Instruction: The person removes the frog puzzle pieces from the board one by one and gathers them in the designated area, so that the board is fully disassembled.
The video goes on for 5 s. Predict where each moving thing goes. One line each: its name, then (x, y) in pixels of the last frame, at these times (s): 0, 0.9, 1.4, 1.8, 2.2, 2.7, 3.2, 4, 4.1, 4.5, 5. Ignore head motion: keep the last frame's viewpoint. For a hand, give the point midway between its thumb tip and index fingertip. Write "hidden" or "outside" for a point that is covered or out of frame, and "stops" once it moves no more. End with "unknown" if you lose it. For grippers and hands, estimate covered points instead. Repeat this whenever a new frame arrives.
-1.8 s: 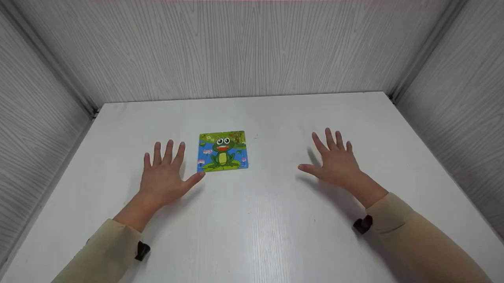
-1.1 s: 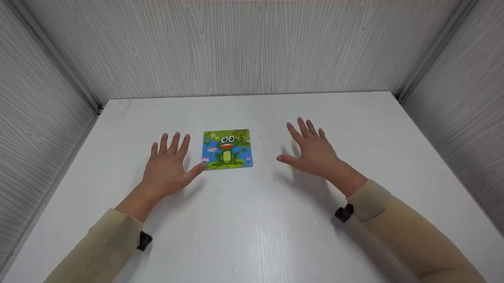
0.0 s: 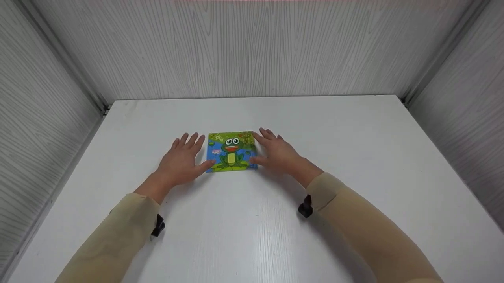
frog puzzle board: (232, 152) (231, 151) (234, 154) (239, 160) (243, 165) (252, 172) (256, 178) (265, 185) stops
left hand: (205, 146) (211, 153) (214, 157) (219, 163) (223, 167) (231, 175) (235, 181) (243, 192) stops
right hand: (249, 142) (242, 153) unknown

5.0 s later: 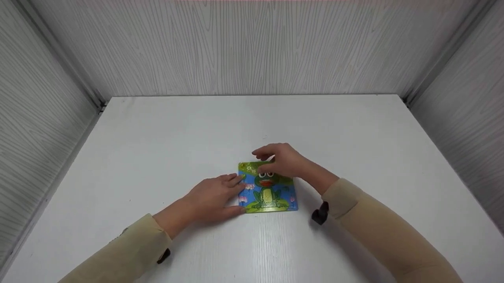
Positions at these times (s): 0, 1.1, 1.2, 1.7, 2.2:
right hand: (252, 159) (247, 170) stops

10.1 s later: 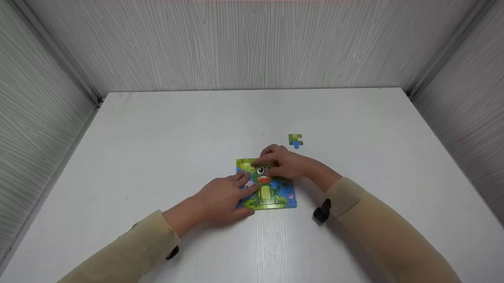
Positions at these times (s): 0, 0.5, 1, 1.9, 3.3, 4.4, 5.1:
frog eyes puzzle piece: (263, 168) (263, 168) (263, 168) (264, 168) (261, 166) (309, 128) (316, 133)
right hand: (255, 166) (255, 167) (255, 166) (260, 162) (257, 157) (307, 123) (315, 128)

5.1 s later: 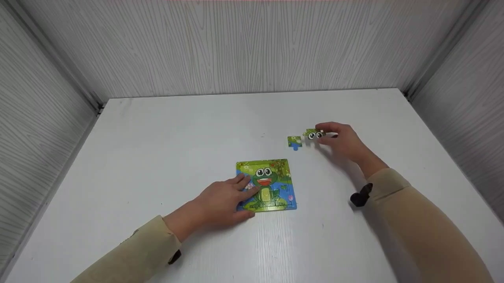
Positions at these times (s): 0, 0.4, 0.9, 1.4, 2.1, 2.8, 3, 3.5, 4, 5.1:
right hand: (313, 130) (314, 134) (313, 135) (313, 136) (314, 136) (316, 132) (317, 130) (303, 130) (289, 136) (271, 166)

